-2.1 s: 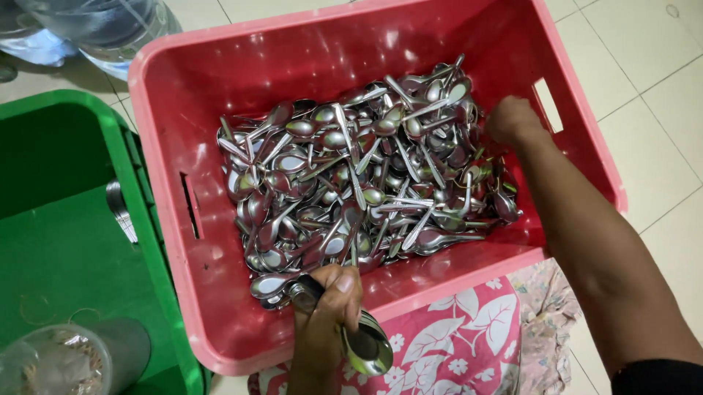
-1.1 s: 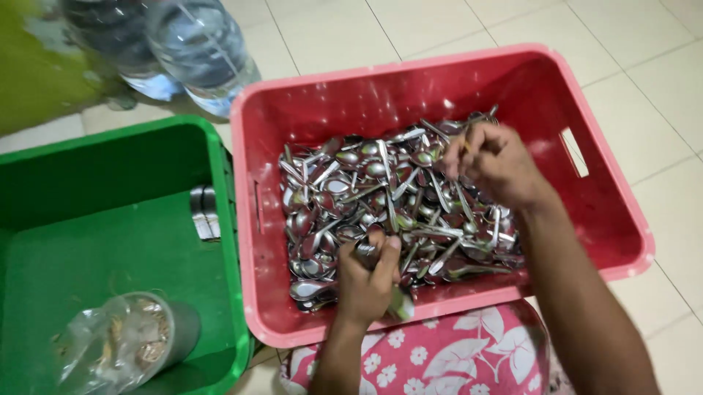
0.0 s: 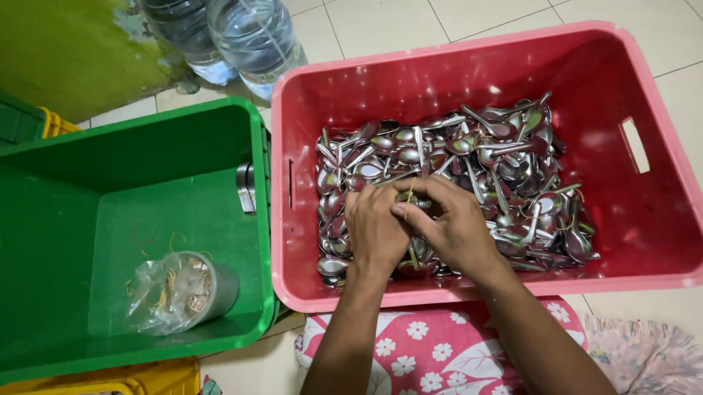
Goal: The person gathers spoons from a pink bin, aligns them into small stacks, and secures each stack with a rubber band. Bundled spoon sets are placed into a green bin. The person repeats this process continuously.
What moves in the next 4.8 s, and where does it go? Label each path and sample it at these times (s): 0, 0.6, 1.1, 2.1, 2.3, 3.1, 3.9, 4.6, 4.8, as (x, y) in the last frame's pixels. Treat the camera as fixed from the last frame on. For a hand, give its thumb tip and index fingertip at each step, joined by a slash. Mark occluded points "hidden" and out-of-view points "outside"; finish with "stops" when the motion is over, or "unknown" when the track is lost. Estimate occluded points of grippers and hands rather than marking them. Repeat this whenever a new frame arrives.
stack of metal spoons: (411, 225) (426, 201) (448, 232) (428, 200) (461, 236) (363, 184) (407, 194) (388, 195) (398, 199)
yellow rubber band: (409, 197) (461, 179) (437, 210) (451, 202) (457, 213) (403, 227) (398, 196) (423, 229) (417, 212)
left hand: (412, 203)/(404, 201) (433, 220)/(420, 198) (441, 245)/(433, 229) (412, 222)/(404, 201) (439, 249)/(438, 225) (383, 204)/(385, 180) (399, 219)/(398, 197) (405, 211)/(394, 191) (386, 213)/(377, 201)
right hand: (399, 207)/(397, 187) (448, 182)/(448, 175) (467, 216)/(435, 202) (438, 229)/(437, 139) (450, 185)/(436, 183) (465, 280)/(446, 183) (447, 206)/(420, 205) (451, 226)/(443, 170) (455, 195)/(434, 161)

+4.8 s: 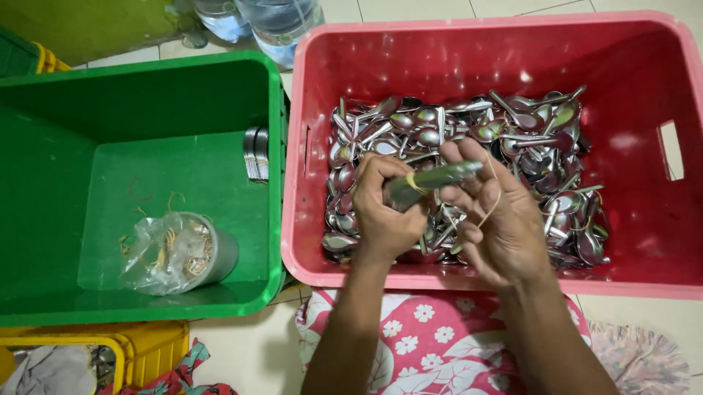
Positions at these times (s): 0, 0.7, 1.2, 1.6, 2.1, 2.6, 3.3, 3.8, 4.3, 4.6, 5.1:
stack of metal spoons: (426, 181) (418, 186) (333, 207) (215, 142) (211, 143) (229, 154) (233, 148) stops
yellow rubber band: (450, 195) (440, 191) (342, 222) hidden hidden hidden (236, 157) stops
stack of metal spoons: hidden hidden hidden hidden hidden hidden hidden (424, 94) (465, 90) (480, 80) (490, 82)
left hand: (409, 195)/(403, 180) (409, 196)/(386, 155) (332, 198)/(342, 210) (228, 146)/(225, 151) (217, 142)/(209, 155) (240, 155)/(211, 155) (293, 102)/(282, 73) (409, 112)/(399, 101) (444, 101)/(445, 119) (395, 118)/(393, 118) (394, 142)/(398, 140)
right hand: (492, 181)/(467, 144) (436, 203)/(427, 188) (377, 303)/(377, 255) unknown

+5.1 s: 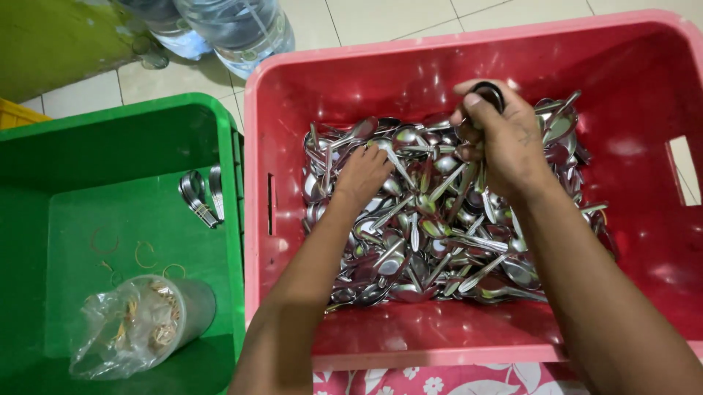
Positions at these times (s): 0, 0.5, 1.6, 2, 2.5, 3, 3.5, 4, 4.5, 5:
stack of metal spoons: (479, 121) (453, 138) (425, 144) (463, 128) (439, 150) (478, 133) (401, 218) hidden hidden hidden
metal soup spoon: hidden hidden (384, 170) (386, 141) (416, 178) hidden hidden hidden hidden hidden
left hand: (381, 167)/(385, 164) (351, 187)/(353, 185) (429, 170)/(418, 189) (392, 146)/(414, 167) (420, 167)/(428, 184) (368, 163)/(354, 134) (346, 145)/(342, 128) (351, 146)/(349, 133) (351, 144)/(350, 132) (356, 148)/(356, 139)
right hand: (473, 93)/(465, 84) (442, 122)/(432, 112) (408, 140)/(411, 120) (469, 103)/(458, 87) (435, 131)/(427, 121) (457, 126)/(448, 105) (400, 221)/(388, 216) (365, 276)/(350, 274) (368, 266)/(348, 248) (346, 269)/(355, 262)

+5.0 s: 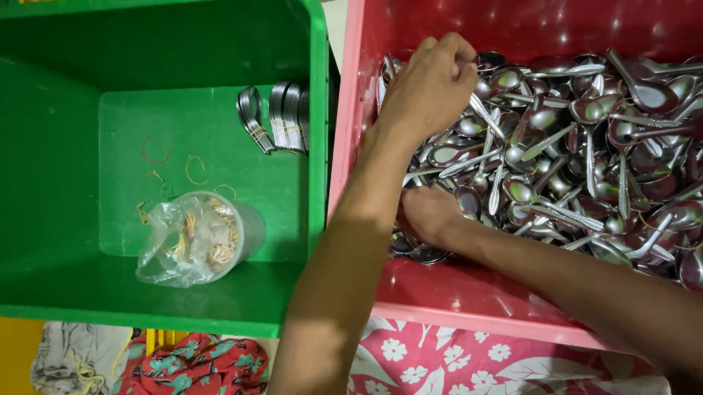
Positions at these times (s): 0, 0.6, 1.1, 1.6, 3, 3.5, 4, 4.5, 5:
stack of metal spoons: hidden hidden (520, 152) (475, 175) outside outside (570, 128) (667, 97) (637, 93)
metal soup spoon: hidden hidden hidden hidden hidden hidden (523, 100) (541, 97) (543, 110)
left hand: (468, 72)/(466, 62) (470, 84)/(465, 80) (470, 82)/(464, 80) (464, 80)/(458, 78) (395, 212)/(394, 206) (385, 187)/(382, 189) (542, 109)/(532, 95) (563, 89)/(558, 105) (551, 86)/(550, 134)
right hand: (406, 215)/(414, 210) (421, 206)/(418, 199) (508, 123)/(501, 122) (459, 158)/(453, 150) outside outside (551, 126)/(556, 105) (680, 48)/(677, 34) (670, 41)/(660, 32)

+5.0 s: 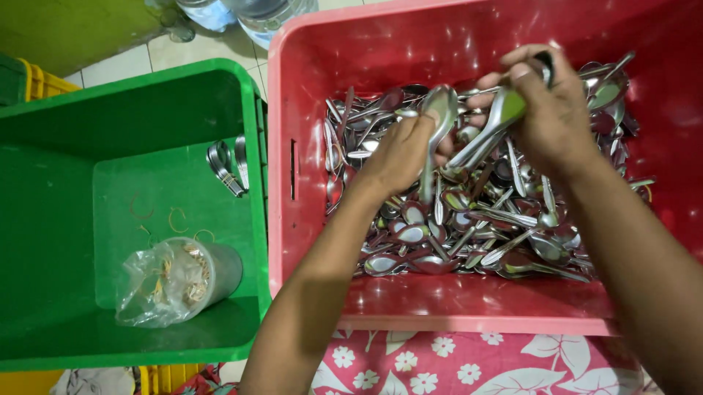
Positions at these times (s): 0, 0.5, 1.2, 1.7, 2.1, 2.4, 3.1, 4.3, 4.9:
stack of metal spoons: (503, 110) (492, 125) (509, 114) (493, 144) (503, 123) (532, 121) (483, 125) (529, 99) (501, 136)
metal soup spoon: (435, 132) (465, 154) hidden hidden hidden hidden hidden hidden hidden
left hand: (432, 112)/(450, 151) (464, 142)/(447, 166) (413, 182)/(410, 181) (441, 134)/(446, 146) (411, 205)/(409, 205) (395, 227)/(396, 224) (470, 143)/(456, 147) (422, 233)/(442, 226) (471, 148)/(477, 141)
right hand: (512, 68)/(505, 61) (488, 90)/(495, 90) (477, 118)/(487, 92) (482, 129)/(469, 120) (499, 109)/(480, 94) (513, 89)/(516, 74) (475, 110)/(480, 99) (514, 74)/(519, 51) (477, 148)/(487, 105)

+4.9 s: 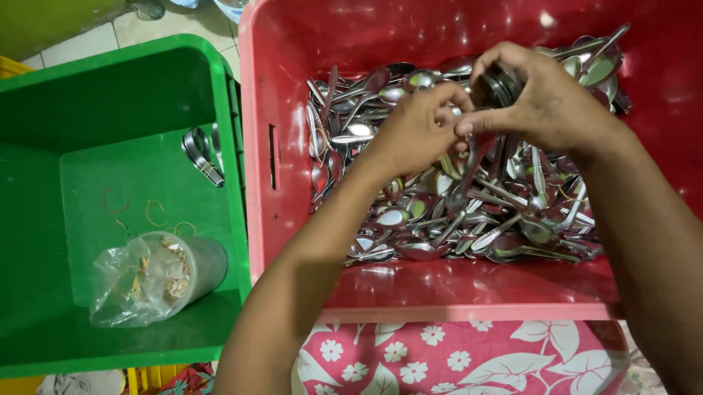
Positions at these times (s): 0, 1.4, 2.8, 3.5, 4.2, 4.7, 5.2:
stack of metal spoons: (492, 115) (498, 125) (514, 103) (481, 130) (523, 93) (511, 110) (501, 105)
left hand: (461, 129)/(468, 122) (442, 121)/(444, 132) (402, 225)/(390, 217) (438, 141)/(440, 111) (433, 185)/(429, 173) (424, 162)/(424, 170) (422, 101)/(423, 96)
right hand: (468, 129)/(478, 83) (489, 117)/(477, 98) (505, 83)/(494, 47) (457, 144)/(463, 110) (506, 80)/(495, 45) (485, 91)/(480, 69) (469, 109)/(474, 74)

